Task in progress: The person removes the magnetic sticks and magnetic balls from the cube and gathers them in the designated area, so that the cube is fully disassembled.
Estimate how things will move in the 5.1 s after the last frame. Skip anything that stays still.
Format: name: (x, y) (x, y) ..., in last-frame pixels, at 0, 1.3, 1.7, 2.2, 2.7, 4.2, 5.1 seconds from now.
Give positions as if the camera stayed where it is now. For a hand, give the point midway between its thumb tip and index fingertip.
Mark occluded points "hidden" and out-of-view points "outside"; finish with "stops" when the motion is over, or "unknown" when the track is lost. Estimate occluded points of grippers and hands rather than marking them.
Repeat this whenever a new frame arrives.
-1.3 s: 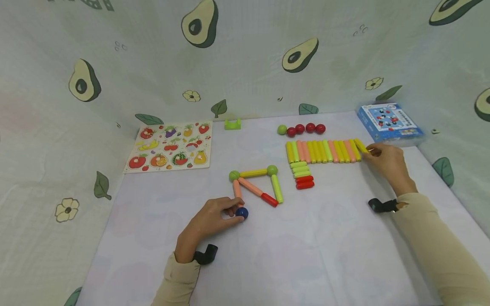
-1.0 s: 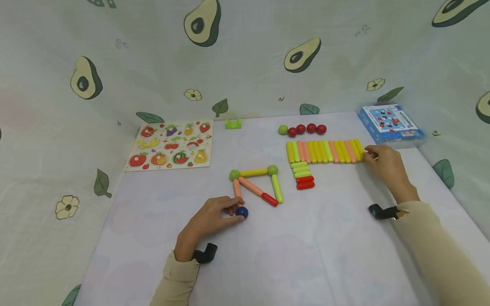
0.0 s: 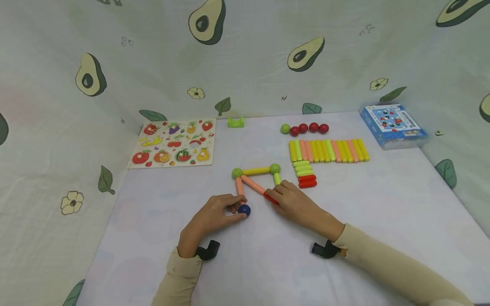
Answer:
short red magnetic stick: (270, 198) (309, 190) stops
long lime green magnetic stick: (278, 181) (278, 181) (278, 181) (282, 186) (282, 187) (370, 149) (368, 147)
right hand: (271, 200) (315, 195) (293, 197) (282, 194) (291, 191) (376, 154) (270, 168)

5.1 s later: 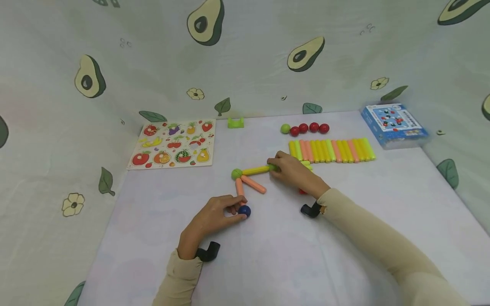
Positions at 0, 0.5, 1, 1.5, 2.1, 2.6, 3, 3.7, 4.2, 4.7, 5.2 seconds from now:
green magnetic ball: (274, 167) (273, 167) (274, 168) (280, 157) (337, 118) (334, 125) stops
long pink magnetic stick: (253, 184) (253, 184) (253, 184) (253, 184) (253, 184) (253, 184) (253, 184) (253, 179) (273, 171) (284, 151) (284, 152)
left hand: (247, 213) (248, 212) (247, 213) (247, 212) (247, 212) (247, 212) (246, 212) (248, 212) (247, 212) (247, 212) (236, 187)
right hand: (270, 169) (269, 172) (272, 173) (276, 159) (339, 117) (339, 118) (318, 132) (260, 183) (275, 172) (287, 156) (257, 200)

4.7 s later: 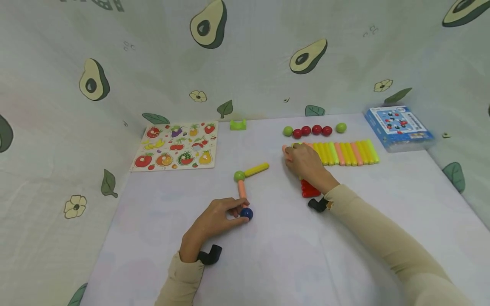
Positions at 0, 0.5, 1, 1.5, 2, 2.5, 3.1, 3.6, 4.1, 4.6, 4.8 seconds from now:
dark blue magnetic ball: (247, 214) (246, 215) (244, 217) (269, 162) (276, 128) (260, 123) stops
long yellow magnetic stick: (256, 169) (256, 169) (256, 169) (256, 169) (256, 169) (256, 169) (252, 176) (266, 173) (324, 154) (381, 147) (381, 150)
left hand: (249, 215) (238, 190) (242, 189) stops
right hand: (290, 158) (260, 203) (243, 223) (270, 166) (281, 130) (266, 147) (260, 179) (276, 178) (336, 159) (391, 152) (392, 155)

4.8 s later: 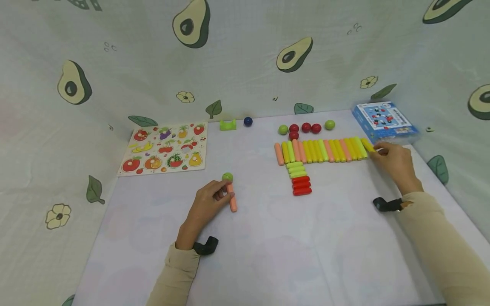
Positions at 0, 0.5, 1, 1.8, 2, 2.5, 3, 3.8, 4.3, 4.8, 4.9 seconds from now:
dark blue magnetic ball: (248, 122) (248, 122) (248, 122) (244, 120) (247, 122) (265, 128) (273, 130) stops
long pink magnetic stick: (232, 198) (232, 197) (231, 197) (231, 197) (231, 197) (230, 197) (230, 197) (230, 195) (240, 190) (263, 169) (266, 161)
left hand: (233, 190) (233, 190) (234, 190) (234, 190) (233, 190) (232, 190) (233, 190) (225, 177) (227, 184) stops
right hand: (378, 150) (332, 137) (279, 126) (248, 120) (251, 122) (269, 127) (277, 129) (233, 197) (246, 198) (264, 176) (268, 170)

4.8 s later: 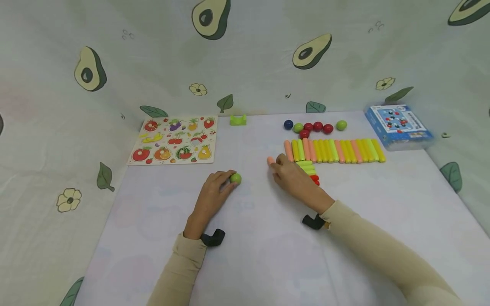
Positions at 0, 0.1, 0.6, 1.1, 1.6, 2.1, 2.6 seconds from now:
long pink magnetic stick: (273, 165) (276, 158) (283, 149) stops
green magnetic ball: (236, 178) (236, 179) (236, 179) (245, 181) (254, 184) (274, 138) (279, 123)
left hand: (237, 180) (237, 180) (237, 180) (246, 183) (252, 188) stops
right hand: (273, 173) (277, 166) (286, 156) (261, 178) (255, 185) (276, 140) (281, 123)

